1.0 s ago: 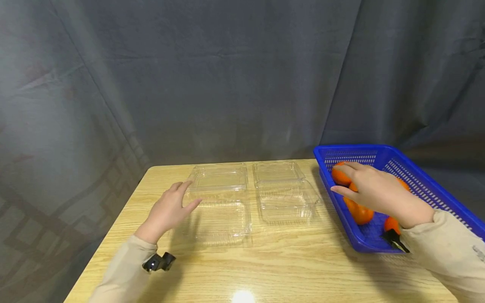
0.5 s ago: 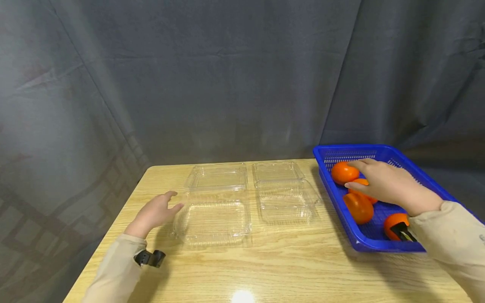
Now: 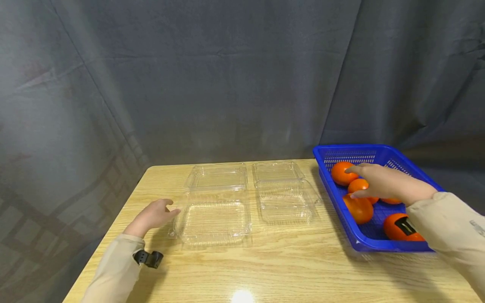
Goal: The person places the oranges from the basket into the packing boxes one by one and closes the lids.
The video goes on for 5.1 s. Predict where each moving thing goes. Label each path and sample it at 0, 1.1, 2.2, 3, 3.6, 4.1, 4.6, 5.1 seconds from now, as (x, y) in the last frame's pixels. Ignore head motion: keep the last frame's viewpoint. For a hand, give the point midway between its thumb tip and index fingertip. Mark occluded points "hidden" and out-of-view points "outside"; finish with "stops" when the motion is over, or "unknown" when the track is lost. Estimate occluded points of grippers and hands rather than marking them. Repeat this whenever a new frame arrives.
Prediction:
orange fruit: (358, 209) (357, 208) (355, 209) (356, 206) (359, 198) (361, 194) (360, 191) (359, 189)
left hand: (176, 209) (177, 215) stops
right hand: (353, 186) (356, 212) (355, 217) (355, 209) (360, 202) (361, 197) (360, 194) (357, 188)

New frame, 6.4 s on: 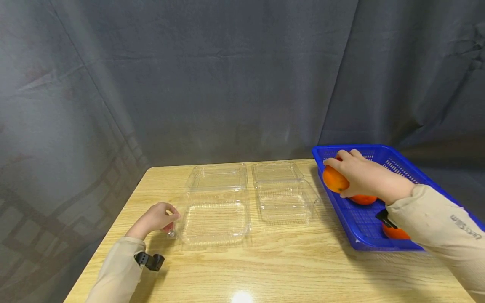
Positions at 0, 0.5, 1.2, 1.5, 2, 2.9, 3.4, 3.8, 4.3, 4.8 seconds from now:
orange fruit: (337, 178) (330, 179) (318, 180) (312, 181) (302, 183) (289, 190) (282, 194) (277, 197) (271, 203) (264, 207)
right hand: (337, 182) (330, 184) (319, 185) (313, 185) (303, 187) (290, 194) (283, 198) (276, 202) (271, 208) (263, 214)

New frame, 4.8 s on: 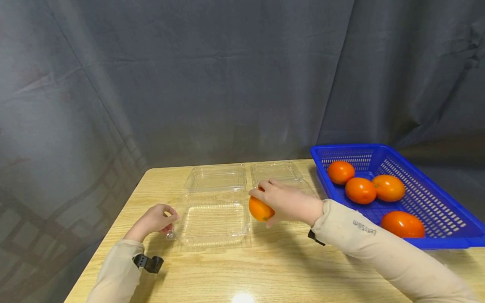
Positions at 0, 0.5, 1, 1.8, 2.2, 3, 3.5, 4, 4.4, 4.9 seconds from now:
orange fruit: (262, 207) (257, 210) (250, 213) (240, 212) (237, 213) (231, 213) (230, 215) stops
right hand: (261, 214) (254, 219) (247, 220) (236, 219) (232, 219) (226, 217) stops

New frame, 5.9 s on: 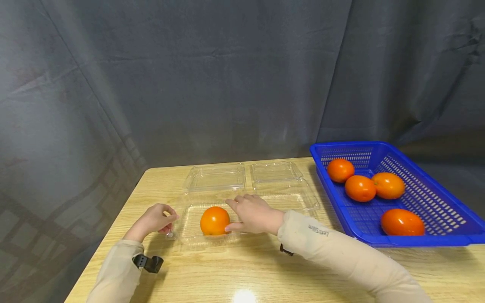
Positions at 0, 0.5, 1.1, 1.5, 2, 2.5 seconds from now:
right hand: (228, 217) (238, 212) (263, 197) (274, 194) (288, 188) (301, 183)

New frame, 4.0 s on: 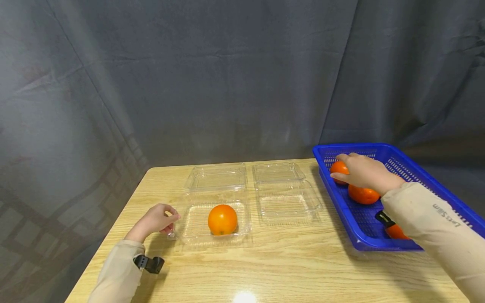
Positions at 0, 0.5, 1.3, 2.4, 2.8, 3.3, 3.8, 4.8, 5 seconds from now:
orange fruit: (364, 194) (364, 194) (364, 191) (362, 190) (362, 190) (364, 187) (367, 184) (365, 174) (363, 173)
right hand: (340, 167) (351, 171) (358, 180) (364, 196) (364, 195) (366, 190) (370, 186) (369, 173) (367, 173)

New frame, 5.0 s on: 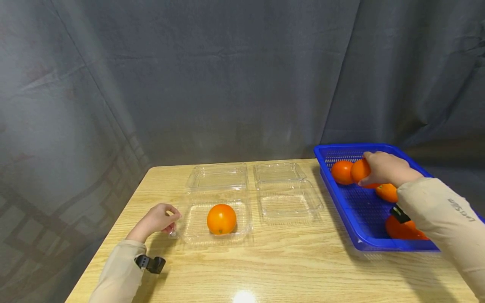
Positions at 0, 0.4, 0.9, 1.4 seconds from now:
orange fruit: (365, 173) (361, 171) (358, 170) (353, 168)
right hand: (368, 173) (365, 172) (362, 170) (356, 168)

